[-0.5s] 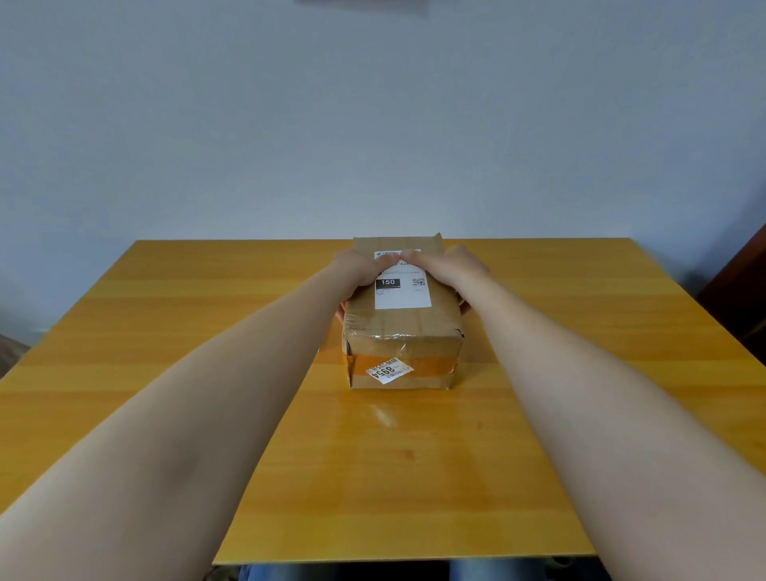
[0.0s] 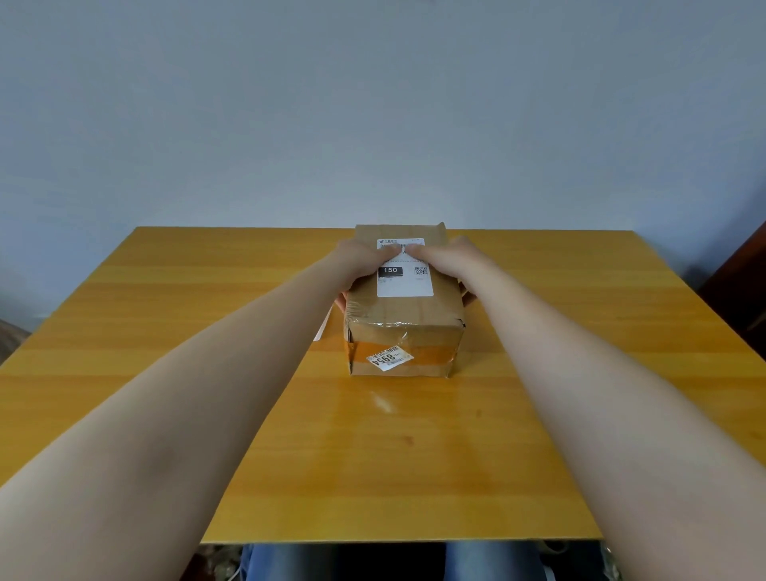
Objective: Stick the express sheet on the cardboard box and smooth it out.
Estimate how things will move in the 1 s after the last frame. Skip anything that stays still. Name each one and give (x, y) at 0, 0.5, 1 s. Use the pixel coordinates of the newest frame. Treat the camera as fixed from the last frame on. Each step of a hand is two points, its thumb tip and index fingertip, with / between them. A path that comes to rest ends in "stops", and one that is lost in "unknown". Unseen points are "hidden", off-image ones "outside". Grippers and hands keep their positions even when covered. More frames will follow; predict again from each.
left hand: (404, 244)/(374, 271) (402, 277)/(375, 274) (402, 298)/(390, 271)
right hand: (405, 248)/(435, 262) (407, 283)/(425, 275) (420, 300)/(426, 269)

